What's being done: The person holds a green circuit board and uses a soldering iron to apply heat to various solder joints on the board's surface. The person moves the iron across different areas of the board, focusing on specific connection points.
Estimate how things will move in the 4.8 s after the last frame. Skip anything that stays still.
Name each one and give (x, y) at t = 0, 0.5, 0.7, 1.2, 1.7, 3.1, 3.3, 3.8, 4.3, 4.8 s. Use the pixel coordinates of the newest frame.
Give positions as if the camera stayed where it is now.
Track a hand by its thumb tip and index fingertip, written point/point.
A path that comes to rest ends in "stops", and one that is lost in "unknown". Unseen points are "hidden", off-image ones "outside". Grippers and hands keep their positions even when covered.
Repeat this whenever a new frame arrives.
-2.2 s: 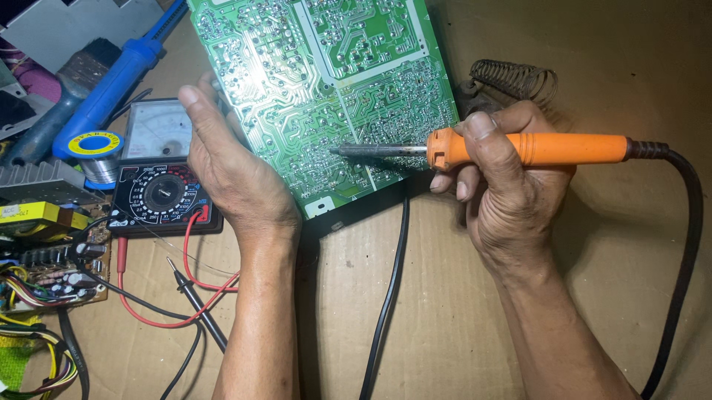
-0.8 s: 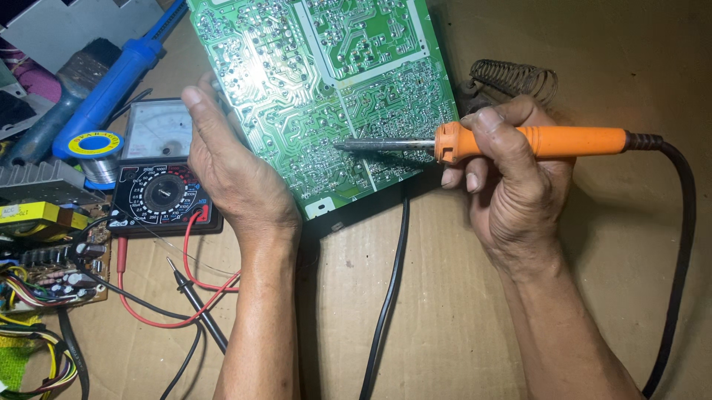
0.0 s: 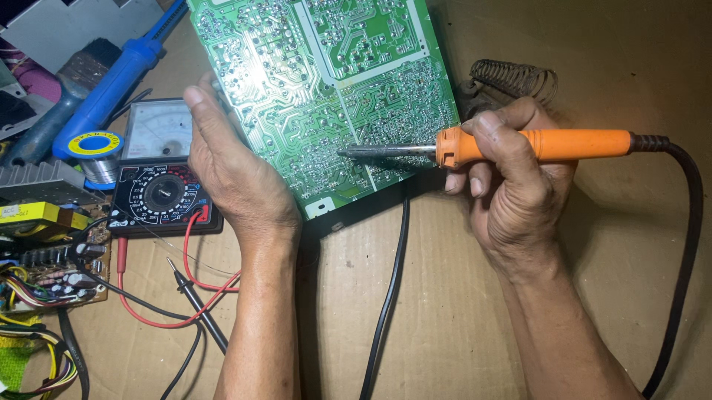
orange soldering iron: (495, 146) (493, 146) (495, 147) (498, 158) (500, 151) (495, 146) (488, 150) (477, 156) (478, 158) (483, 154)
right hand: (486, 117)/(488, 141) (485, 117)/(488, 141) (484, 119)/(489, 141) (478, 133)/(482, 148) (487, 127)/(485, 142) (496, 125)/(492, 127) (480, 130)/(482, 131) (463, 132)/(465, 140) (463, 133)/(468, 144) (472, 130)/(476, 138)

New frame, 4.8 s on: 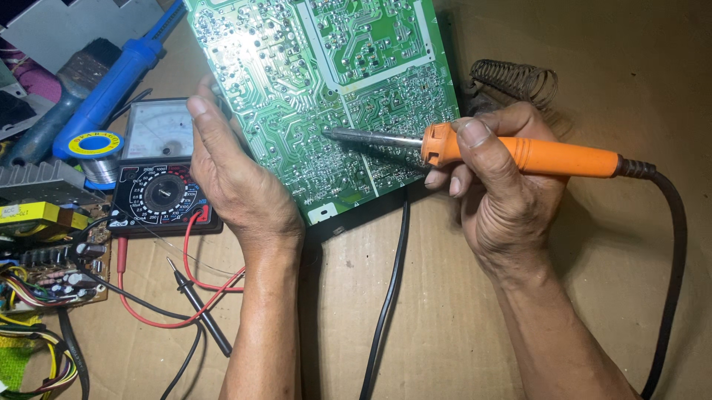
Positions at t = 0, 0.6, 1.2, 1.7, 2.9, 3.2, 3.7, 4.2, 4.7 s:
left hand: (188, 110)/(217, 67) (190, 112)/(218, 69) (189, 112)/(215, 68) (191, 111)/(216, 68) (185, 108)/(212, 72) (184, 109)/(212, 70) (184, 109)/(215, 68) (186, 111)/(211, 69) (205, 84)/(233, 83)
right hand: (468, 126)/(472, 134) (458, 131)/(460, 143) (458, 131)/(460, 141) (465, 126)/(472, 134) (466, 134)/(468, 118) (473, 130)/(467, 133) (458, 136)/(455, 130) (457, 137)/(454, 134) (464, 134)/(463, 129)

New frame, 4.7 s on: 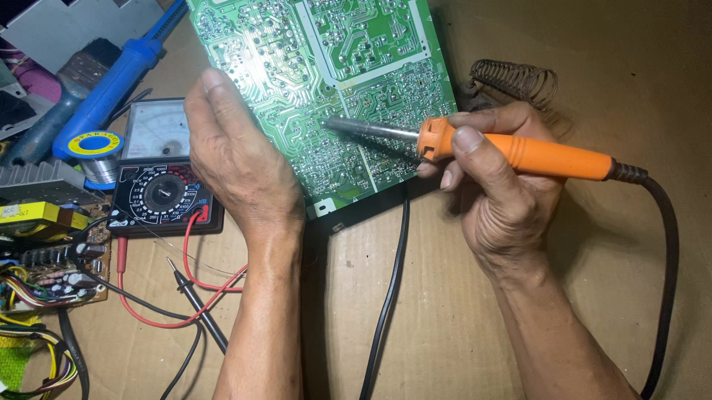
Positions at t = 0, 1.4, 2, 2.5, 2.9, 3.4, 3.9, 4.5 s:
green circuit board: (330, 90) (334, 100) stops
orange soldering iron: (474, 147) (518, 149) (531, 144) (527, 143) (529, 140) (523, 142) (526, 150) (523, 151)
left hand: (206, 83)/(234, 83) (192, 74)/(228, 104) (189, 78)/(229, 125) (188, 86)/(233, 125) (185, 88)/(233, 129) (185, 85)/(232, 130) (189, 91)/(232, 136) (190, 89)/(235, 132)
right hand: (464, 133)/(464, 128) (534, 134)/(524, 138) (553, 131)/(538, 133) (551, 129)/(535, 135) (553, 126)/(538, 132) (540, 125)/(526, 130) (538, 137)/(529, 137) (536, 138)/(527, 138)

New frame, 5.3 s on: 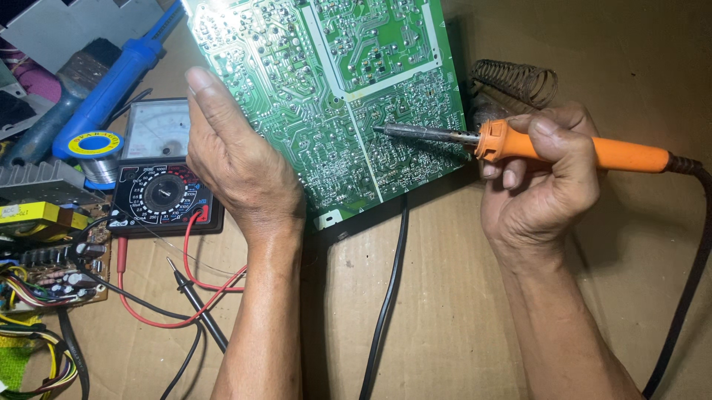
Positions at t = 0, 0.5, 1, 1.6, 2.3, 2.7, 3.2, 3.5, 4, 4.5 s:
orange soldering iron: (533, 146) (534, 142) (524, 142) (523, 142) (529, 148) (525, 146) (522, 146) stops
right hand: (543, 132)/(537, 135) (550, 130)/(547, 129) (536, 128)/(531, 130) (533, 128)/(528, 132) (539, 135)/(535, 137) (536, 133)/(528, 134) (533, 131)/(523, 132) stops

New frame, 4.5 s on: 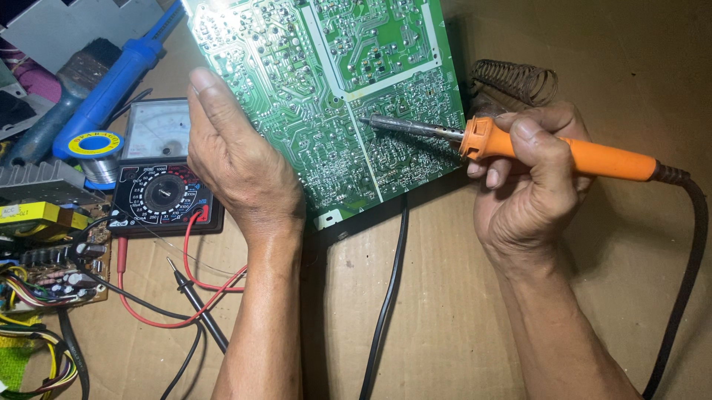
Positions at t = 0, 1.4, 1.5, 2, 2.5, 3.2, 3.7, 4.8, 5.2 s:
orange soldering iron: (517, 147) (508, 147) (507, 147) (505, 148) (498, 149) (503, 142) (501, 141) (492, 141) (489, 142)
right hand: (529, 134)/(519, 135) (518, 132)/(511, 134) (518, 131)/(511, 136) (517, 132)/(508, 135) (508, 130)/(500, 136) (514, 128)/(503, 127) (510, 124)/(499, 124) (499, 125)/(488, 124) (498, 124)/(487, 128)

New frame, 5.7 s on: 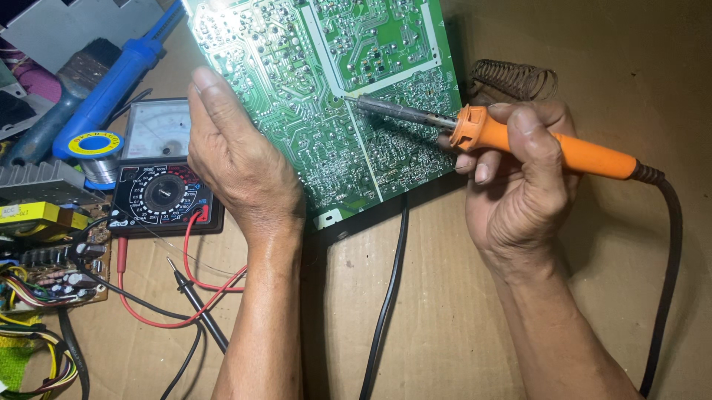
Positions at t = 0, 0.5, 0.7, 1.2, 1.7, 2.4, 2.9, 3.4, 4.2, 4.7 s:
orange soldering iron: (506, 137) (518, 118) (523, 120) (527, 124) (543, 116) (544, 122) (519, 153) (471, 166) (458, 163) (457, 162)
left hand: (198, 85)/(236, 122) (200, 82)/(239, 119) (199, 82)/(237, 123) (198, 86)/(237, 121) (201, 89)/(238, 124) (198, 85)/(237, 120) (184, 96)/(220, 56) (182, 87)/(208, 63) (182, 91)/(239, 66) (180, 90)/(222, 59)
right hand: (522, 120)/(508, 122) (507, 121)/(520, 89) (552, 113)/(524, 90) (578, 111)/(520, 100) (602, 103)/(540, 91) (584, 107)/(543, 97) (524, 132)/(512, 135) (461, 150)/(464, 148) (446, 150)/(443, 145) (452, 148)/(449, 143)

